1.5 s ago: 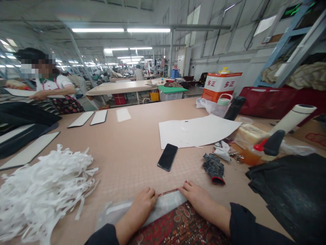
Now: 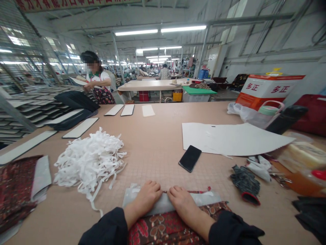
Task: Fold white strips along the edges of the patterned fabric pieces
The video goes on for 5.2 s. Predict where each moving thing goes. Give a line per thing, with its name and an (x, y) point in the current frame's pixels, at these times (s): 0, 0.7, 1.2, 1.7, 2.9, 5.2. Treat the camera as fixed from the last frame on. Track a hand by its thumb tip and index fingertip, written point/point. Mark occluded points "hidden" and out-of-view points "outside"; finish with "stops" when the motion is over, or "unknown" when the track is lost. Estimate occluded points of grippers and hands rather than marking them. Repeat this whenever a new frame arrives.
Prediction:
red patterned fabric piece with white lining: (164, 222) (154, 227) (151, 230) (144, 231) (146, 224) hidden
left hand: (161, 196)/(161, 196) (144, 198)/(144, 198) (139, 202)/(142, 199) (132, 204)/(135, 200) (131, 201)/(135, 195) unknown
right hand: (171, 198)/(168, 198) (154, 198)/(150, 198) (157, 199)/(153, 200) (138, 201)/(136, 202) (140, 189)/(132, 187) unknown

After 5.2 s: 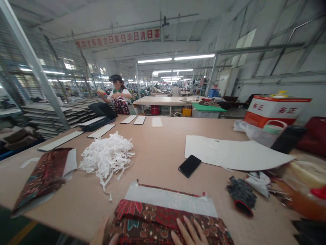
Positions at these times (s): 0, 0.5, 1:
red patterned fabric piece with white lining: hidden (168, 220) (178, 213)

